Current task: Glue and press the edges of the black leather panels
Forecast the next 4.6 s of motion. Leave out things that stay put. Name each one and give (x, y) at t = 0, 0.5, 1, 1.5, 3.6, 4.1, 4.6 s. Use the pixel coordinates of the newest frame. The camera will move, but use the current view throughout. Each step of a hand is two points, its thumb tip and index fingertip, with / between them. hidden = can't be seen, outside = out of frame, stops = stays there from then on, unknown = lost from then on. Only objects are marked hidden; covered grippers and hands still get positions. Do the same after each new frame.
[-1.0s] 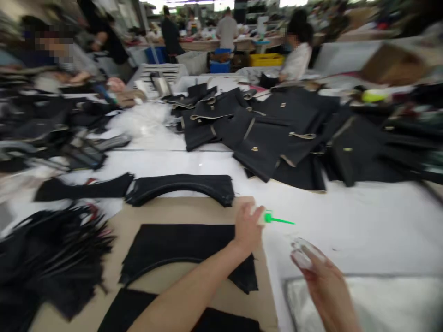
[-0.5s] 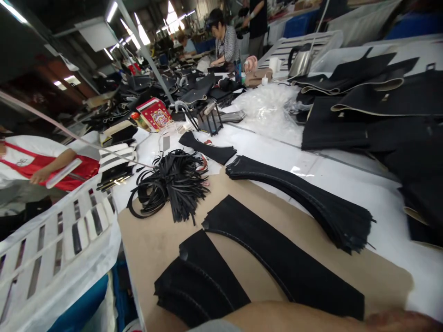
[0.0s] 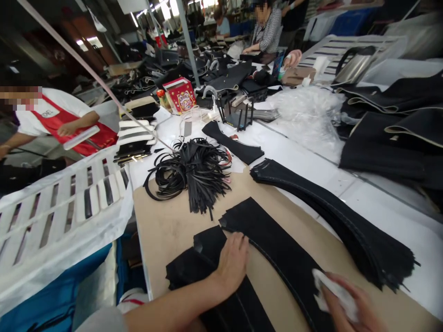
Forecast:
small white cloth: (334, 294) (220, 220) (217, 211) (218, 205) hidden hidden (203, 299)
left hand: (245, 254)/(249, 240) (231, 244)/(231, 230) stops
right hand: (320, 283)/(319, 270) (222, 221)/(216, 218) (221, 211)/(218, 213) (218, 205)/(216, 207) unknown

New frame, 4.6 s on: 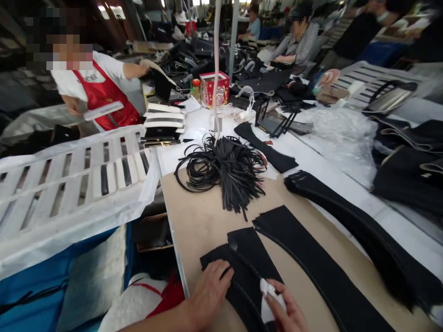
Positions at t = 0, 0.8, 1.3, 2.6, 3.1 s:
small white cloth: (271, 298) (236, 244) (237, 234) (232, 241) (229, 238)
left hand: (224, 280)/(233, 269) (240, 274)/(239, 256) (241, 275)/(239, 256) (242, 272)/(241, 258) (242, 271)/(241, 257)
right hand: (267, 291)/(265, 284) (239, 244)/(234, 245) (239, 236)/(235, 235) (234, 240)/(230, 241) (233, 238)/(228, 239)

